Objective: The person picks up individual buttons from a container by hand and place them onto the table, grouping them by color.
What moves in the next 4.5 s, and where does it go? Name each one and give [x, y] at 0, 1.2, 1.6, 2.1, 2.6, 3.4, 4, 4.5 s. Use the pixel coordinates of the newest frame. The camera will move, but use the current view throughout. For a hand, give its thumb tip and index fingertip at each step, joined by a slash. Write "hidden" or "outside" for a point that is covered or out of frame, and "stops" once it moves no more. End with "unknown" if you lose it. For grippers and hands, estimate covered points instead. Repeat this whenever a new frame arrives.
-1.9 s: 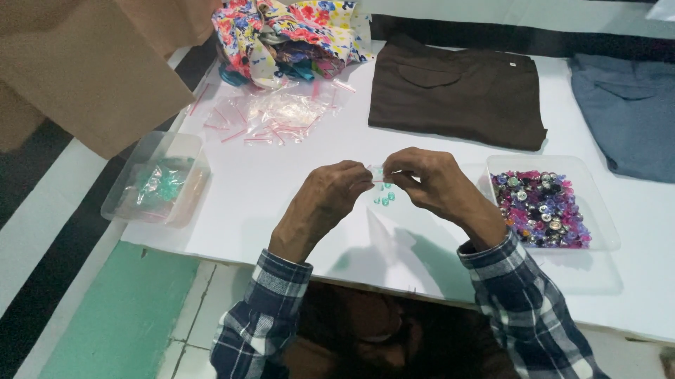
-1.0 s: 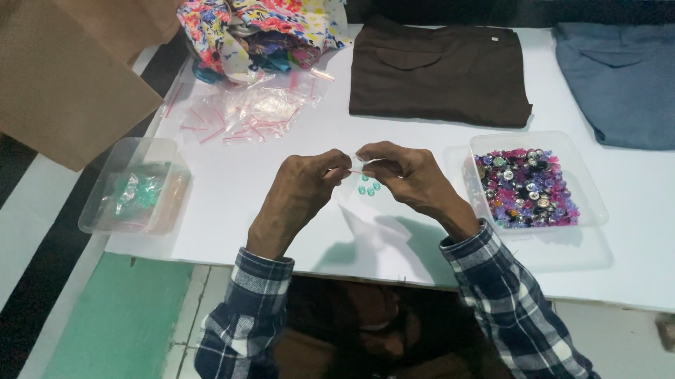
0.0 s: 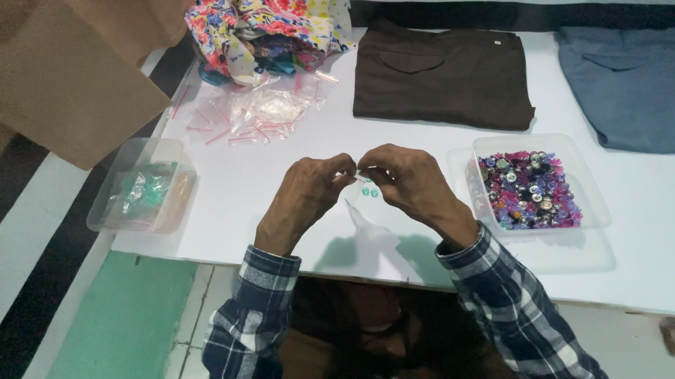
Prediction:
teal button: [374, 193] [369, 161] hidden hidden hidden hidden hidden hidden
teal button: [365, 192] [365, 192] [365, 182] [365, 169] hidden hidden hidden hidden
left hand: [346, 183]/[350, 179] [343, 186]/[348, 181] [333, 186]/[337, 183] [352, 185]/[356, 181] [343, 184]/[347, 181] [349, 183]/[354, 178] [345, 181]/[350, 179] [353, 181]/[357, 178]
right hand: [370, 172]/[357, 165] [369, 166]/[363, 153] [371, 194]/[366, 187] [374, 169]/[366, 163] [381, 179]/[374, 167] [385, 152]/[380, 146] [385, 161]/[383, 149] [371, 168]/[363, 159]

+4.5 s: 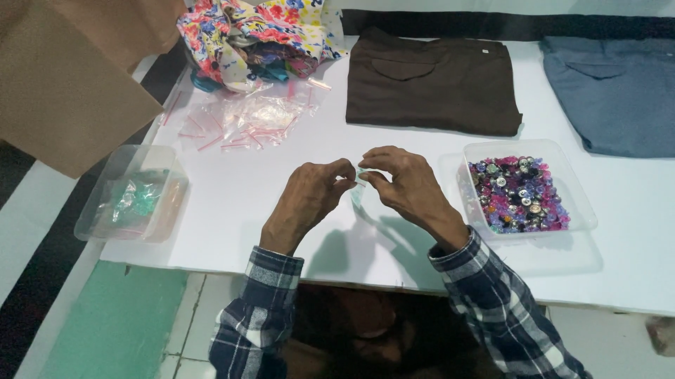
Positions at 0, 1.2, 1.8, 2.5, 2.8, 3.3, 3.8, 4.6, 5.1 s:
small clear zip bag: [358, 189] [358, 191] [343, 192] [345, 192] [335, 194] [348, 193] [356, 187] [363, 184] [353, 204]
left hand: [348, 186]/[352, 183] [350, 188]/[353, 185] [332, 190]/[335, 188] [334, 189]/[338, 185] [327, 194]/[330, 189] [340, 189]/[343, 186] [346, 183]/[350, 180] [362, 185]/[346, 152] [357, 202]/[347, 184]
right hand: [366, 174]/[358, 164] [367, 175]/[361, 169] [365, 186]/[366, 178] [365, 165]/[361, 162] [357, 185]/[354, 176] [354, 173]/[357, 163] [373, 167]/[375, 158] [376, 176]/[373, 171] [368, 187]/[363, 181]

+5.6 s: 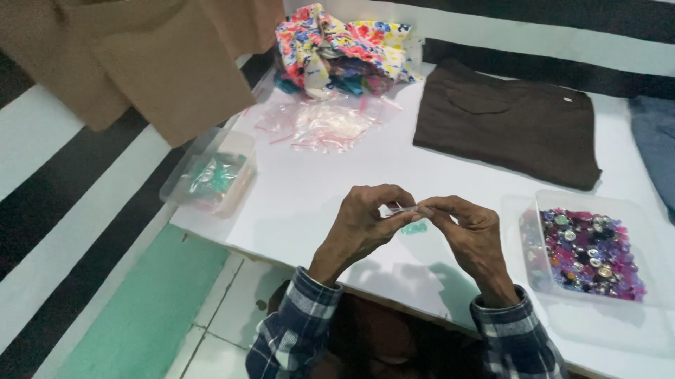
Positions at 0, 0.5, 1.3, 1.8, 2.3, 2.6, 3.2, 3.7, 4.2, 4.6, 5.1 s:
small clear zip bag: [411, 220] [359, 209] [224, 177] [228, 177] [230, 180] [232, 178] [260, 195] stops
left hand: [422, 218]/[415, 208] [365, 191]/[362, 187] [221, 187]/[205, 180] [229, 185]/[220, 174] [232, 183]/[233, 177] [232, 190]/[232, 182] [272, 191]/[271, 191] [549, 256]/[557, 251] [546, 265]/[556, 265] [547, 271]/[567, 271] [542, 269]/[565, 274]
right hand: [421, 211]/[418, 203] [363, 223]/[361, 202] [250, 162]/[258, 149] [245, 158]/[239, 145] [248, 184]/[241, 170] [245, 189]/[233, 169] [303, 171]/[312, 173] [590, 237]/[577, 229] [582, 291]/[571, 280] [590, 293]/[568, 291] [606, 280]/[578, 271]

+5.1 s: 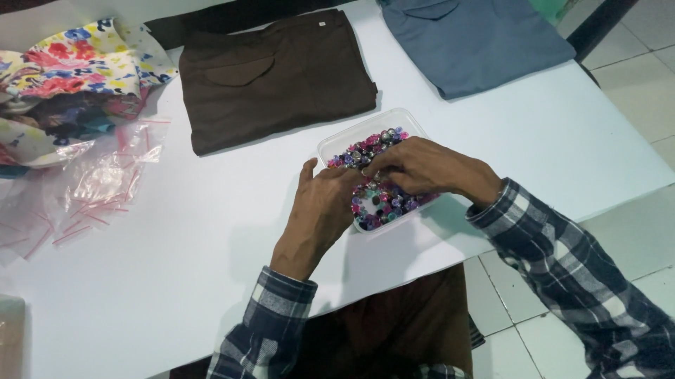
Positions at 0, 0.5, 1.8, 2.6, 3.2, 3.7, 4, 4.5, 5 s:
teal button: hidden hidden [296, 195] [256, 201] stops
left hand: [346, 193]/[364, 185] [349, 190]/[359, 190] [290, 209]/[288, 183] [246, 210]/[236, 202] [333, 210]/[336, 203] [345, 205]/[350, 206] [346, 200]/[352, 203] [341, 194]/[350, 189] [339, 192]/[354, 183]
right hand: [387, 174]/[371, 177] [378, 188]/[380, 182] [301, 201]/[284, 187] [255, 205]/[253, 191] [383, 192]/[373, 191] [386, 196]/[382, 194] [387, 191]/[381, 183] [392, 199]/[387, 197] [387, 194]/[390, 194]

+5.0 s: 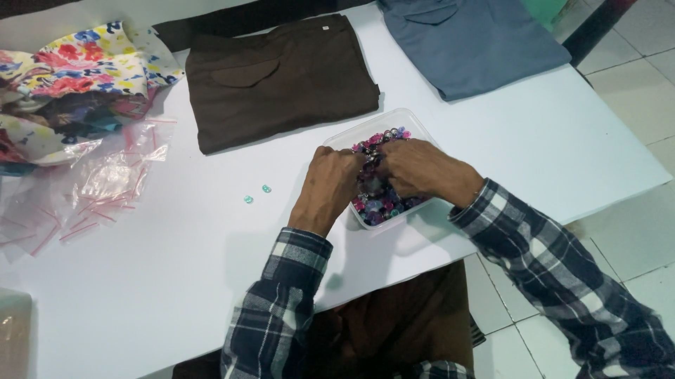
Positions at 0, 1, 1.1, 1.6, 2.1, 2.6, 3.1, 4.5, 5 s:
left hand: [348, 177]/[362, 168] [347, 173]/[363, 157] [345, 173]/[362, 158] [339, 168]/[346, 163] [339, 164]/[348, 163] [339, 164]/[349, 159] [334, 163]/[346, 160] [333, 167]/[343, 163] [334, 169]/[343, 161]
right hand: [394, 179]/[396, 180] [371, 181]/[372, 175] [379, 188]/[379, 179] [369, 168]/[370, 162] [371, 169]/[371, 165] [380, 168]/[380, 168] [378, 156]/[376, 161] [371, 182]/[362, 191] [377, 172]/[371, 175]

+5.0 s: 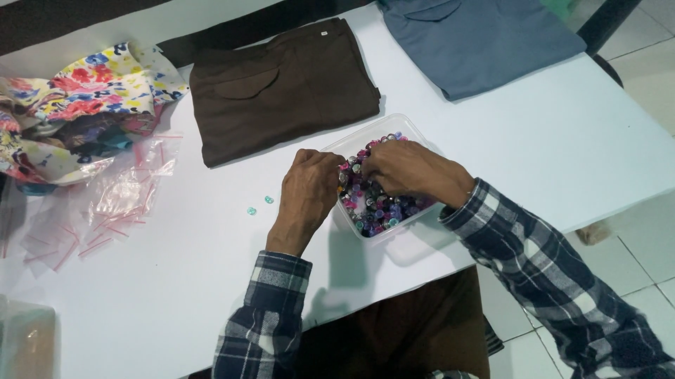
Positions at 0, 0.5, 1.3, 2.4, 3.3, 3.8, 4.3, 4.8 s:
teal button: hidden hidden hidden hidden [300, 169] [274, 211] [273, 207] [275, 203]
teal button: hidden hidden hidden hidden [324, 167] [287, 202] stops
left hand: [334, 174]/[344, 166] [335, 174]/[345, 168] [334, 176]/[345, 168] [336, 173]/[346, 165] [299, 176]/[296, 162] [275, 218]/[269, 197] [277, 216]/[270, 208] [279, 215]/[267, 204]
right hand: [378, 175]/[372, 178] [366, 185]/[370, 171] [380, 190]/[368, 194] [365, 202]/[361, 196] [326, 175]/[310, 163] [293, 211]/[285, 194] [291, 209]/[289, 198] [286, 211]/[285, 196]

